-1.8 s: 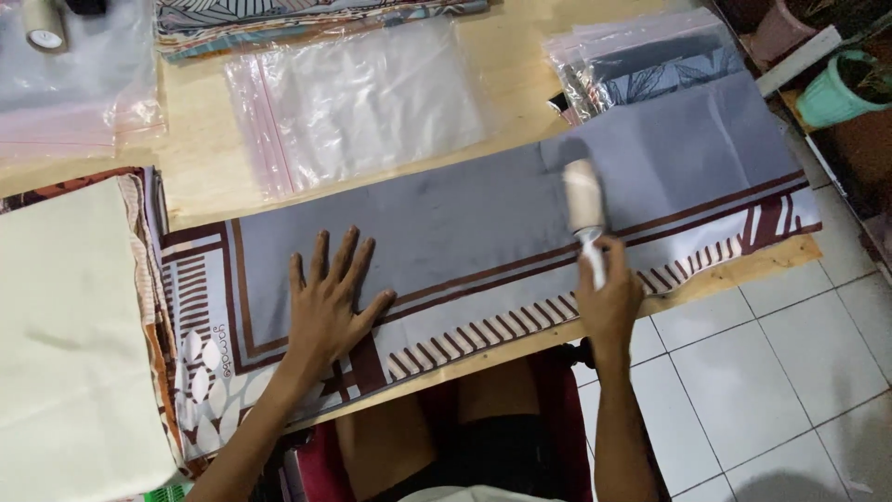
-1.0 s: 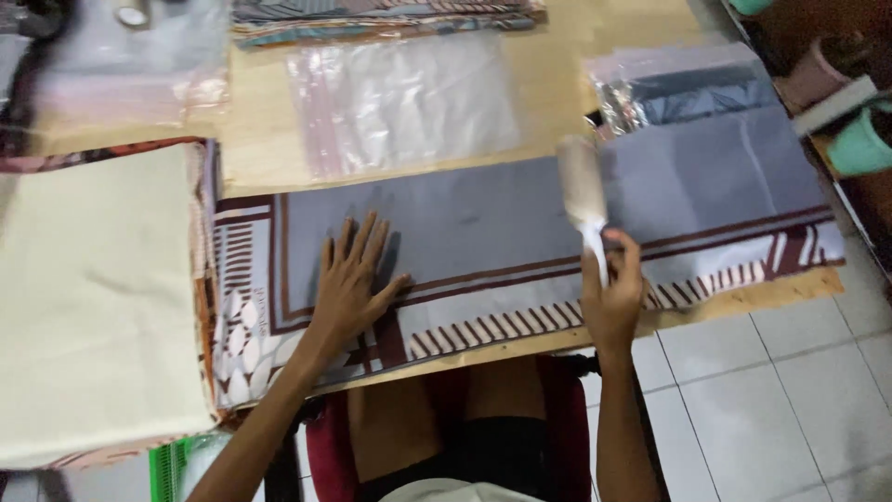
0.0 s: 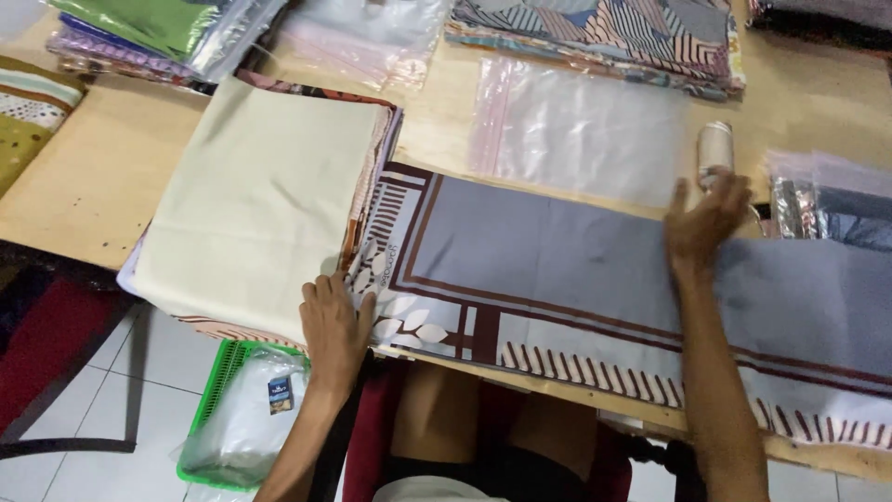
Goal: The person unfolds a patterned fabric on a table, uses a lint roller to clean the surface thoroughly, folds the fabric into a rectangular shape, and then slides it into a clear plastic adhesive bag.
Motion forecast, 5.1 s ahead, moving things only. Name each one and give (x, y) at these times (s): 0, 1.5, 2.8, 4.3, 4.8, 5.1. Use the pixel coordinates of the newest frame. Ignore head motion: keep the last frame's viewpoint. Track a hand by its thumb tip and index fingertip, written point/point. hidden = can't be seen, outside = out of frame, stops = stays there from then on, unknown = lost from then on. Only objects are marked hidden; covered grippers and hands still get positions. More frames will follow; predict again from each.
lint roller with white handle: (715, 160) (717, 180) stops
grey-blue fabric with maroon patterned border: (652, 303) (641, 302) (736, 330) stops
clear plastic adhesive bag: (578, 131) (578, 131) (578, 131) (576, 135) (617, 148) (734, 215)
left hand: (370, 293)/(347, 281) (386, 316)/(381, 300) (552, 365)/(585, 360) (608, 200)/(610, 180) (634, 131)/(628, 134) (616, 187)/(639, 207)
right hand: (682, 179)/(699, 171) (455, 165)/(446, 165) (594, 207)/(588, 206) (660, 195)/(661, 194) (742, 175)/(723, 168) (776, 185)/(722, 186)

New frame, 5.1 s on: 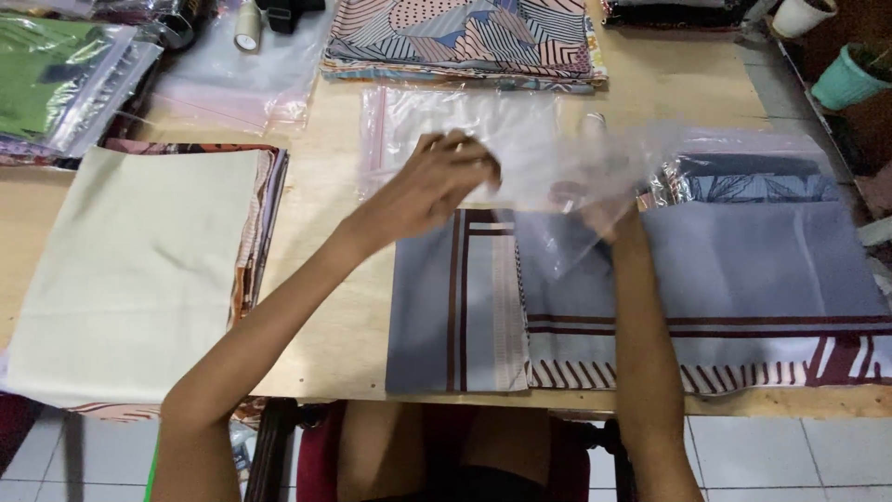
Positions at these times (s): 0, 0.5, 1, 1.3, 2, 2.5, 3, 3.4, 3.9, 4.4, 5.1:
clear plastic adhesive bag: (578, 188) (467, 293) (460, 304) (458, 288) (476, 279) (473, 277) (475, 275) (474, 275) (477, 279) (468, 134) (460, 141)
left hand: (464, 182)/(489, 198) (408, 311)/(416, 319) (400, 267)/(376, 227) (385, 227)/(374, 197) (399, 220)/(397, 199) (398, 218)/(394, 196) (399, 219)/(394, 197) (399, 218)/(394, 196) (398, 213)/(397, 197) (408, 206)/(402, 176) (401, 223)/(396, 208)
right hand: (633, 154)/(584, 164) (533, 207)/(539, 203) (523, 215)/(530, 216) (521, 211)/(525, 213) (546, 210)/(550, 208) (544, 214)/(547, 211) (545, 212)/(548, 211) (546, 211)/(550, 209) (549, 195)/(550, 188) (478, 51)/(470, 52) (491, 208)/(499, 203)

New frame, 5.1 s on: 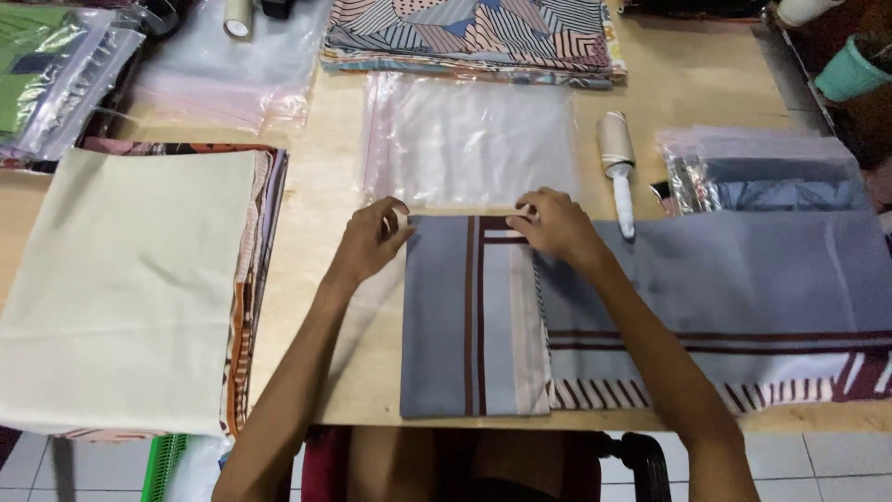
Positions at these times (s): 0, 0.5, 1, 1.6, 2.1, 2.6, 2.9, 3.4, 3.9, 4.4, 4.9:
clear plastic adhesive bag: (471, 142) (471, 142) (471, 142) (471, 142) (471, 142) (471, 142) (472, 140) (479, 145) (532, 299) (501, 328) (500, 318)
left hand: (413, 231)/(407, 215) (525, 350)/(543, 345) (535, 364)/(543, 369) (555, 364)/(567, 374) (571, 361)/(578, 369) (541, 277)/(549, 252) (491, 202)/(500, 177) (498, 162)/(502, 165) (490, 383)/(511, 388) (410, 359)/(428, 361) (424, 263)/(420, 242)
right hand: (509, 217)/(516, 210) (524, 240)/(534, 245) (528, 242)/(535, 225) (549, 243)/(554, 223) (554, 241)/(560, 224) (577, 213)/(581, 207) (593, 211)/(592, 204) (600, 196)/(589, 203) (588, 224)/(568, 237) (576, 264)/(575, 256) (575, 257)/(577, 259)

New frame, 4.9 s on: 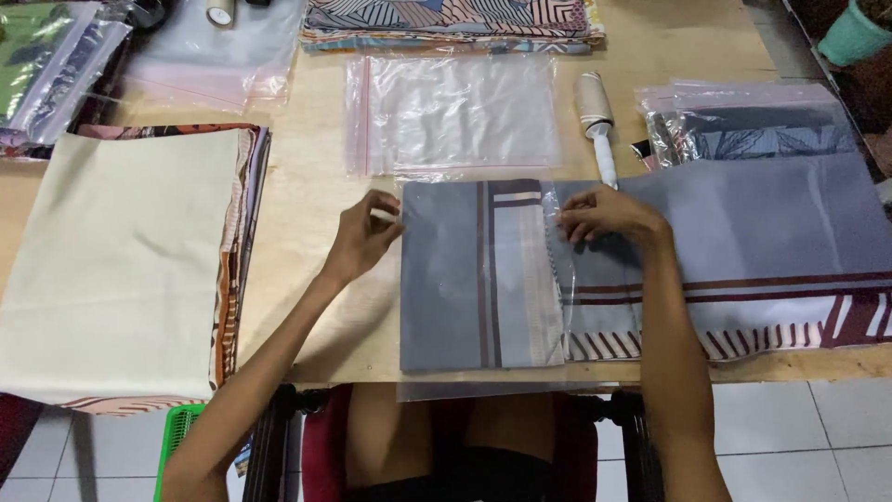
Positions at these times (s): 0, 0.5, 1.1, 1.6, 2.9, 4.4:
clear plastic adhesive bag: (482, 282) (483, 262) (484, 261) (483, 260) (484, 260) (451, 110)
left hand: (403, 229)/(399, 209) (403, 210)/(396, 192) (402, 208)/(392, 183) (402, 212)/(397, 194) (402, 211)/(403, 199) (533, 338)/(554, 326)
right hand: (554, 218)/(558, 221) (559, 207)/(567, 208) (560, 206)/(567, 205) (557, 205)/(564, 205) (560, 205)/(568, 205) (515, 189)/(515, 178)

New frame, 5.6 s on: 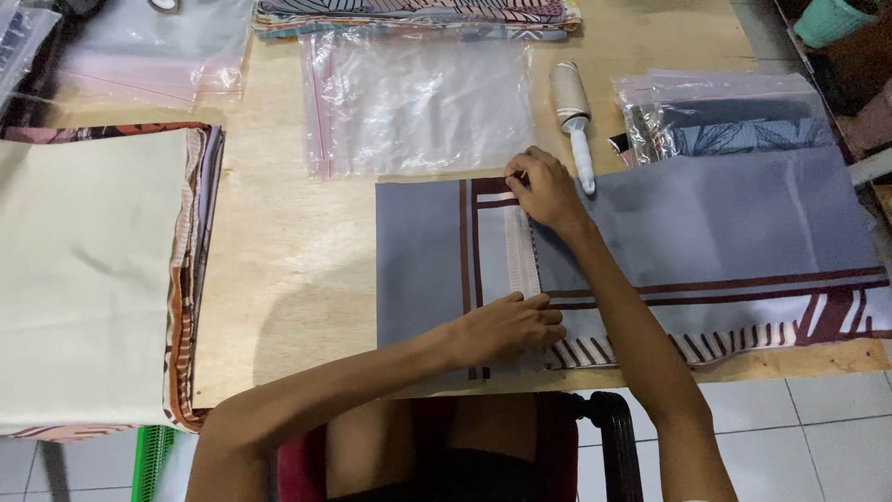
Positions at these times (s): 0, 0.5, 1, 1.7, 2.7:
grey-blue fabric with maroon patterned border: (627, 271) (628, 270) (617, 271) (520, 301) (524, 299)
left hand: (525, 341)/(551, 336) (400, 312)/(382, 281) (387, 318)/(377, 284) (237, 346)/(216, 323) (401, 398)/(395, 325)
right hand: (510, 180)/(510, 177) (431, 210)/(398, 204) (382, 210)/(385, 215) (246, 224)/(248, 227) (573, 143)/(589, 133)

